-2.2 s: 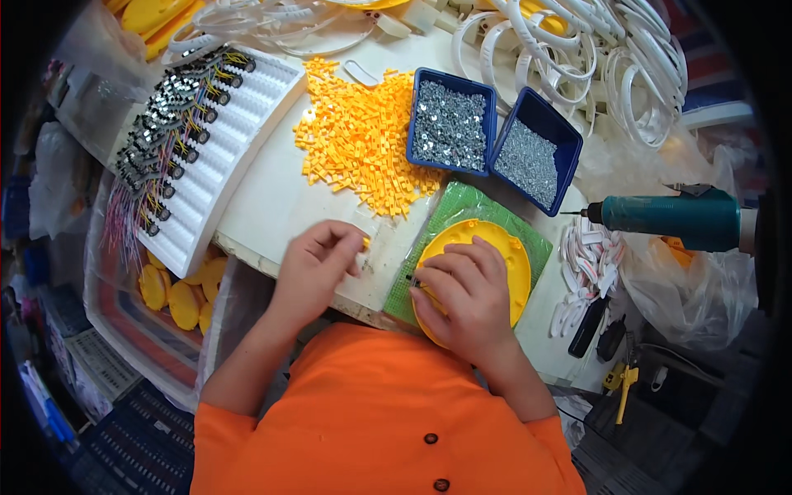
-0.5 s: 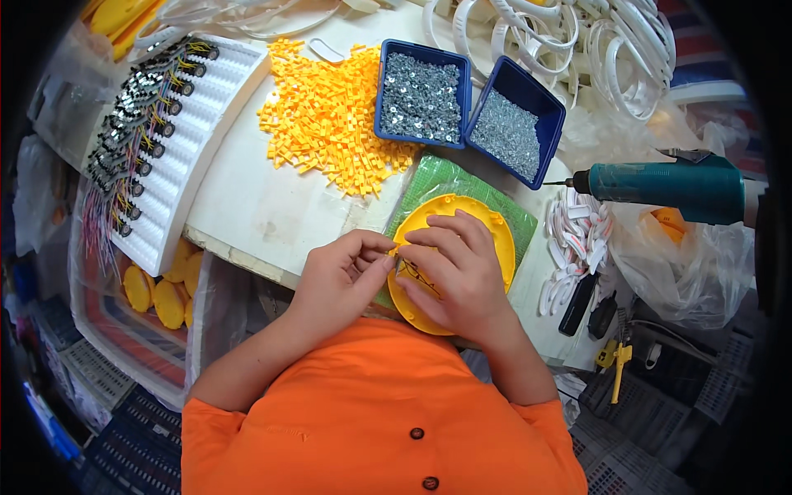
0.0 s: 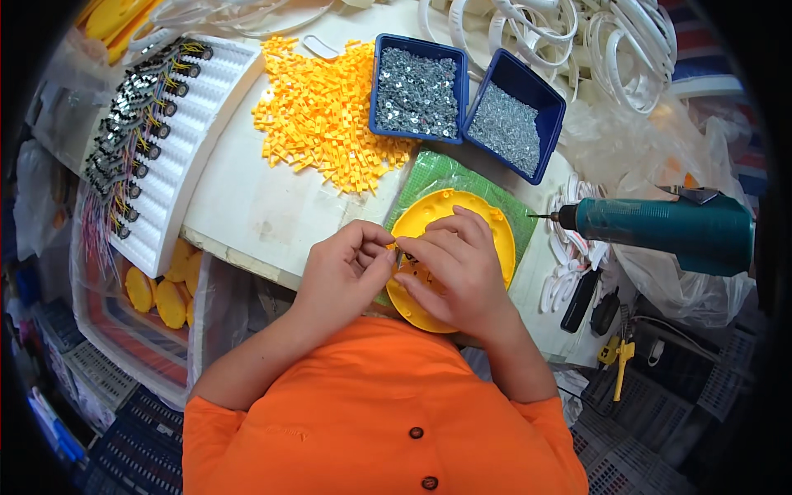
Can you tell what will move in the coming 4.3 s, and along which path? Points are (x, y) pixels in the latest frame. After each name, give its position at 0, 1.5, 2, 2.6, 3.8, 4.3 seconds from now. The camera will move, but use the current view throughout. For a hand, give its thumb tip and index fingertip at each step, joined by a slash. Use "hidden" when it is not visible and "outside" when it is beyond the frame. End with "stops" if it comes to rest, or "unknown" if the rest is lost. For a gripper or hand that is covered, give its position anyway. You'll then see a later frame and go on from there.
curved white label strip with red lettering: hidden hidden hidden (496, 197) (473, 195) (489, 202)
left hand: (388, 256)/(390, 244) (382, 253)/(412, 242) (407, 274)/(418, 228) unknown
right hand: (409, 273)/(404, 243) (475, 267)/(479, 244) (577, 213)/(576, 203) (498, 208)/(498, 199) (486, 214)/(482, 191) (492, 243)/(491, 224)

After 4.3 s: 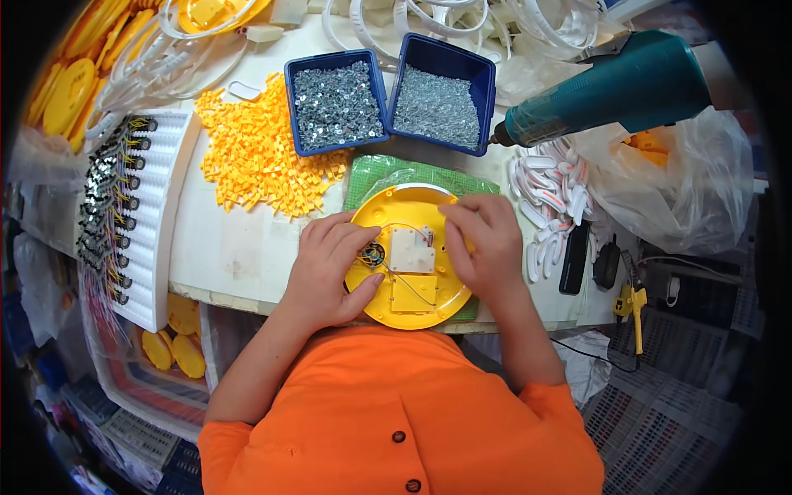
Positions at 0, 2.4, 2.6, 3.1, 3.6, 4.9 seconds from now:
round yellow toy base with battery compartment: (410, 256) (422, 264) (445, 323) stops
round yellow cover with center hole: hidden (683, 149) (622, 363) (327, 236) (298, 234) (298, 219)
left hand: (372, 277)/(374, 232) (345, 265)/(341, 230) (359, 314)/(373, 248) (218, 230)/(280, 191) (190, 238)/(240, 198) (176, 256)/(228, 193)
right hand: (451, 226)/(443, 208) (696, 202)/(696, 195) (664, 400)/(665, 382) (544, 226)/(557, 199) (472, 15)/(471, 3) (417, 180)/(412, 149)

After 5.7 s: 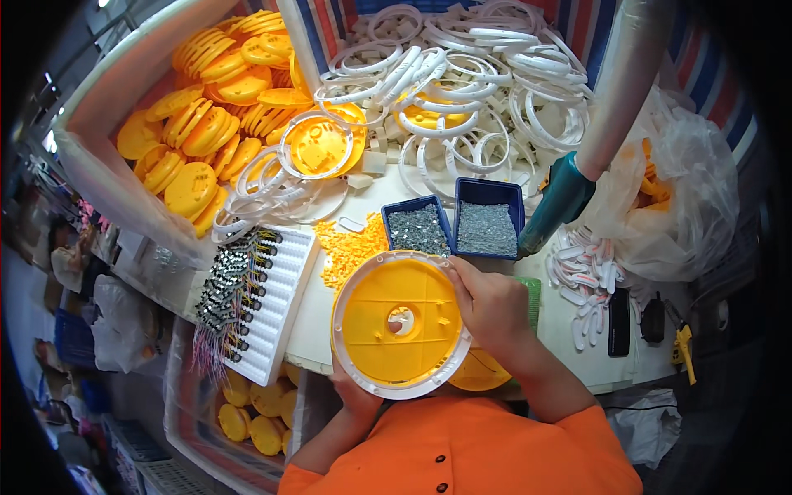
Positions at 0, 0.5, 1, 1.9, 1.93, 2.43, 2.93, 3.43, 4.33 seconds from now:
round yellow toy base with battery compartment: (480, 370) (480, 370) (480, 370) (473, 343) (472, 342) (472, 342) (475, 343) (488, 326) (533, 314)
curved white label strip with red lettering: hidden hidden hidden hidden hidden hidden hidden (496, 320) (509, 333)
round yellow cover with center hole: (401, 321) (383, 297) (430, 321) (485, 336) (484, 336) (482, 336) (484, 340) (487, 354) (508, 349)
white plastic ring: (402, 325) (385, 297) (433, 323) hidden hidden hidden hidden hidden hidden
left hand: (339, 361)/(339, 314) (320, 306)/(330, 283) (366, 298)/(380, 289) (434, 334)/(438, 315) (433, 334)/(438, 315) (432, 335)/(441, 319) (463, 333)/(444, 316) (453, 364)/(441, 319) (449, 384)/(456, 272)
right hand: (451, 275)/(454, 264) (441, 318)/(428, 309) (481, 319)/(451, 305) (496, 349)/(494, 324) (494, 350)/(492, 324) (492, 354)/(488, 331) (495, 358)/(490, 335) (529, 335)/(519, 308) (538, 375)/(543, 290)

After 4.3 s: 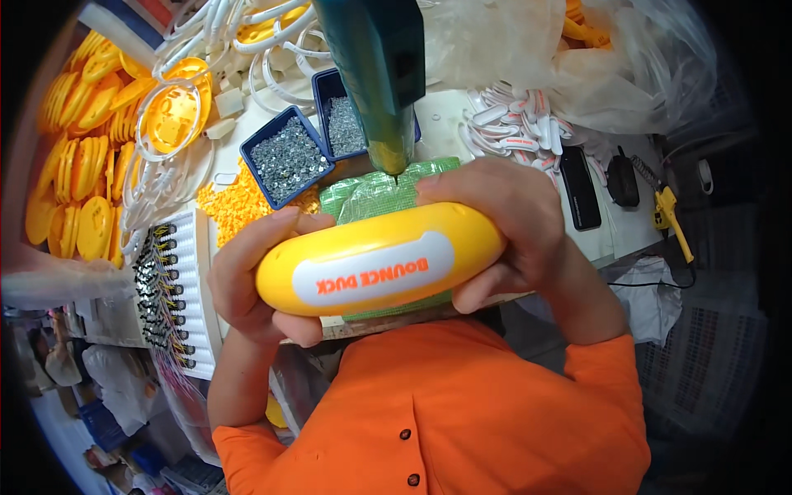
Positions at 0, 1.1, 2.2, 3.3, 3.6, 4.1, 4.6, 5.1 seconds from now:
round yellow toy base with battery compartment: (379, 247) (399, 234) stops
left hand: (316, 365)/(284, 204) (383, 290)/(383, 264) (355, 130)/(354, 124) (356, 264)/(358, 253) (355, 266)/(355, 255) (367, 272)/(365, 262) (351, 219)/(352, 207) (354, 136)/(347, 129)
right hand: (450, 321)/(426, 183) (403, 134)/(404, 122) (441, 214)/(440, 206) (396, 120)/(397, 113) (430, 165)/(433, 157) (457, 187)/(461, 183) (449, 180)/(454, 175) (437, 166)/(435, 162)

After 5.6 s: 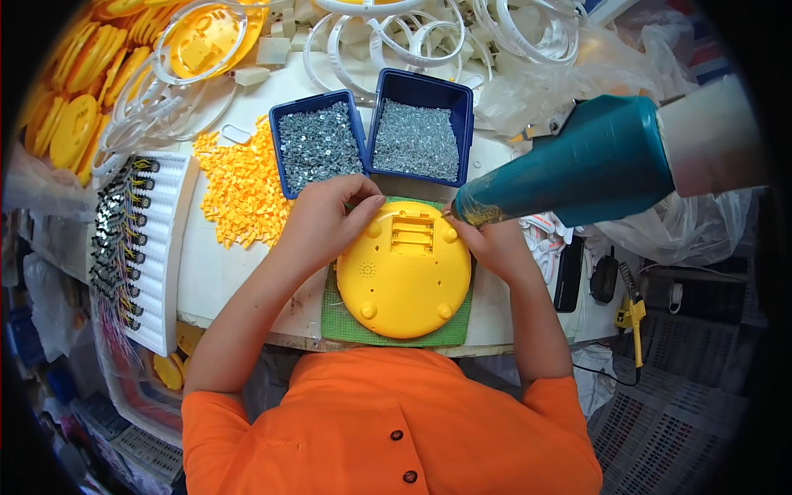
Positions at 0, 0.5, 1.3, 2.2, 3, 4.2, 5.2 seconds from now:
left hand: (378, 201)/(374, 199) (378, 209)/(375, 205) (388, 146)/(390, 137) (382, 179)/(384, 169) (342, 267)/(344, 252) (370, 182)/(368, 173) (370, 329)/(367, 322)
right hand: (452, 217)/(452, 213) (460, 217)/(457, 205) (438, 153)/(440, 148) (471, 273)/(471, 272) (462, 182)/(460, 176) (488, 257)/(488, 252) (488, 269)/(501, 252)

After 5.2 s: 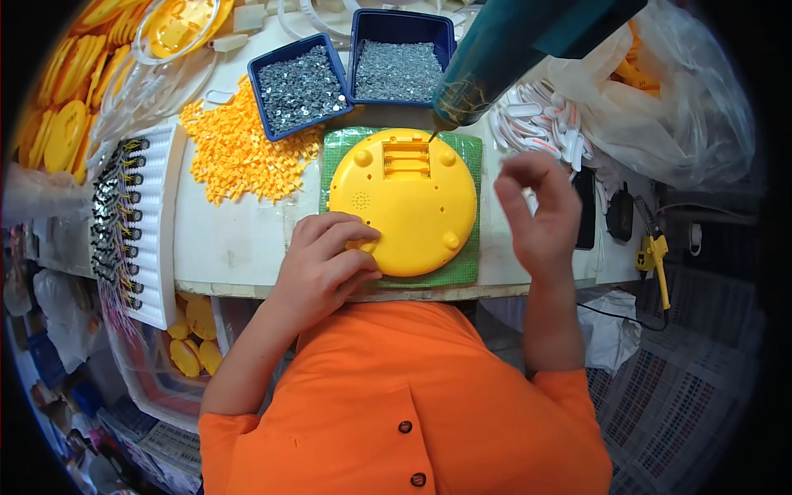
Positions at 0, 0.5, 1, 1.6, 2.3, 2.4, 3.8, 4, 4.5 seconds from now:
round yellow toy base with battery compartment: (402, 202) (406, 202) (411, 212) (411, 214) (424, 217) (423, 216) (400, 209) (407, 205) (409, 212)
teal electric screwdriver: (526, 31) (566, 39) (546, 165) (528, 185) (444, 226) (442, 224) (373, 138) (462, 80) (448, 75)
left hand: (371, 272)/(367, 263) (371, 232)/(371, 204) (447, 170)/(430, 147) (444, 174)/(432, 148) (456, 177)/(438, 150) (457, 177)/(439, 151) (377, 197)/(338, 151) (382, 184)/(354, 137) (401, 159)/(378, 120)
right hand: (492, 186)/(503, 167) (646, 80)/(497, 13) (610, 196)/(489, 108) (567, 200)/(467, 153) (465, 224)/(357, 201) (464, 233)/(358, 207) (431, 136)/(300, 137) (531, 97)/(361, 47) (510, 73)/(376, 49)

